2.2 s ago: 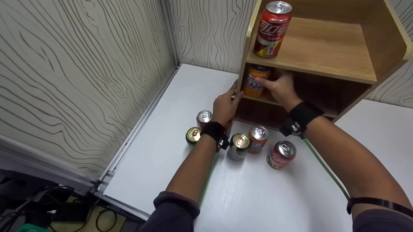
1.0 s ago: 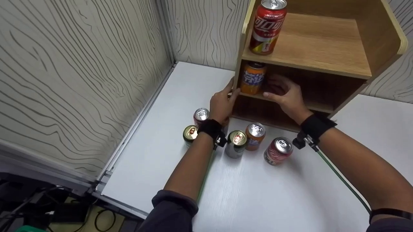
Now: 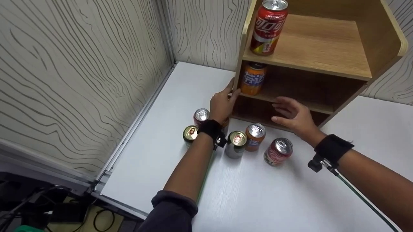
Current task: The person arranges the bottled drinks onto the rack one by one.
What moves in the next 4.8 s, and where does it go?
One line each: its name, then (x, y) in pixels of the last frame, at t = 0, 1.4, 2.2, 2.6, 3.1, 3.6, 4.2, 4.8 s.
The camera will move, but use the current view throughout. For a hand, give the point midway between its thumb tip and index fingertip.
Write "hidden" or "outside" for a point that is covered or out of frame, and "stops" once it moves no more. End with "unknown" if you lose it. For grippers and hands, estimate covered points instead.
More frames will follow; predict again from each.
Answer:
red Coca-Cola can: (277, 152) (277, 152) (278, 152) (278, 152) (279, 151) (284, 144) (290, 132) (299, 117)
right hand: (279, 115) (285, 149) (282, 154) (282, 154) (284, 153) (288, 146) (295, 133) (305, 116)

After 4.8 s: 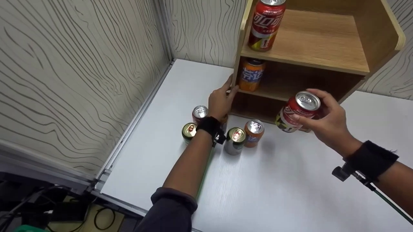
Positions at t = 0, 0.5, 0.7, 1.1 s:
red Coca-Cola can: (297, 112) (306, 98) (311, 92) (319, 73)
right hand: (303, 111) (313, 94) (318, 87) (326, 68)

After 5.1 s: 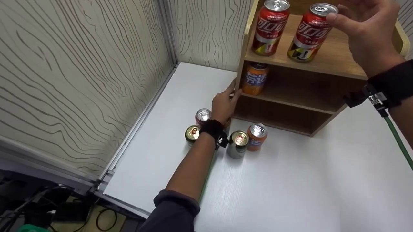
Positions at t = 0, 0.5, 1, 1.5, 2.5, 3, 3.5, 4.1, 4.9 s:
right hand: (337, 9) (341, 23) (339, 47) (326, 77) (289, 125) (280, 133) (271, 135) (268, 136) (264, 139)

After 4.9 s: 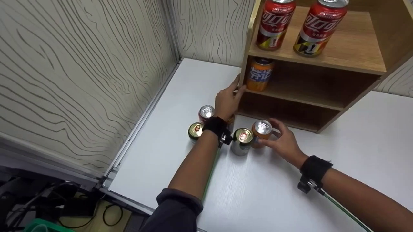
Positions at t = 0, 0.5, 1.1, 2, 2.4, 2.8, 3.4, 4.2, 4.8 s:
orange Fanta can: (261, 134) (261, 134) (265, 135) (275, 128) (281, 121) (287, 112) (299, 89) (298, 82) (295, 80)
right hand: (268, 136) (265, 137) (270, 137) (280, 130) (286, 123) (292, 113) (305, 90) (306, 78) (304, 74)

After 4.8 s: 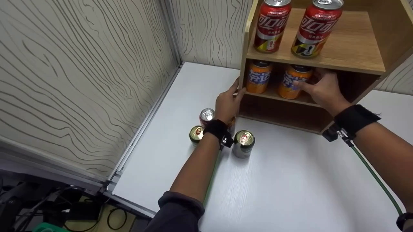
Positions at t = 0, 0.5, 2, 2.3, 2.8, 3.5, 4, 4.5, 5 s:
right hand: (303, 76) (303, 75) (298, 73) (297, 74) (306, 80) (312, 90) (314, 101) (303, 113) (285, 126)

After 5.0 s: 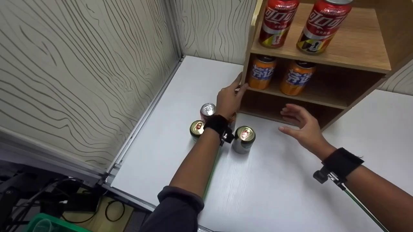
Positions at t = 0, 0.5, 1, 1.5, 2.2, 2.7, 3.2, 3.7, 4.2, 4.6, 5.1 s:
green and silver can with gold top: (243, 140) (243, 140) (243, 140) (243, 139) (245, 140) (250, 134) (252, 127) (253, 119) (253, 111) (254, 106) (255, 104)
right hand: (286, 123) (272, 133) (257, 140) (249, 141) (251, 142) (254, 135) (256, 128) (257, 120) (256, 112) (258, 107) (258, 102)

